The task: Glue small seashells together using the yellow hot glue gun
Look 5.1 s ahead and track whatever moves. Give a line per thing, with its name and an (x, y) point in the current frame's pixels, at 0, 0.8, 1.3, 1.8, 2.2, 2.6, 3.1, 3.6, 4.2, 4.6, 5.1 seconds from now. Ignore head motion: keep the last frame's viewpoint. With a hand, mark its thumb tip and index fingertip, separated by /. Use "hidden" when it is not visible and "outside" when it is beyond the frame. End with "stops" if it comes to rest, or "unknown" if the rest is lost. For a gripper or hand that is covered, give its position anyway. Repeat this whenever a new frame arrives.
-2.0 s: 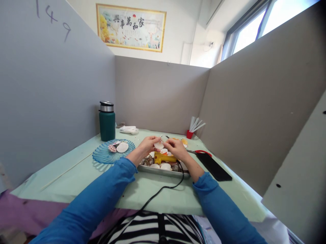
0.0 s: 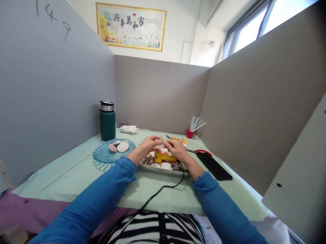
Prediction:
right hand: (165, 143)/(167, 149) (165, 141)/(167, 144) (165, 144)/(165, 145) (164, 143)/(165, 142) (165, 144)/(165, 144) stops

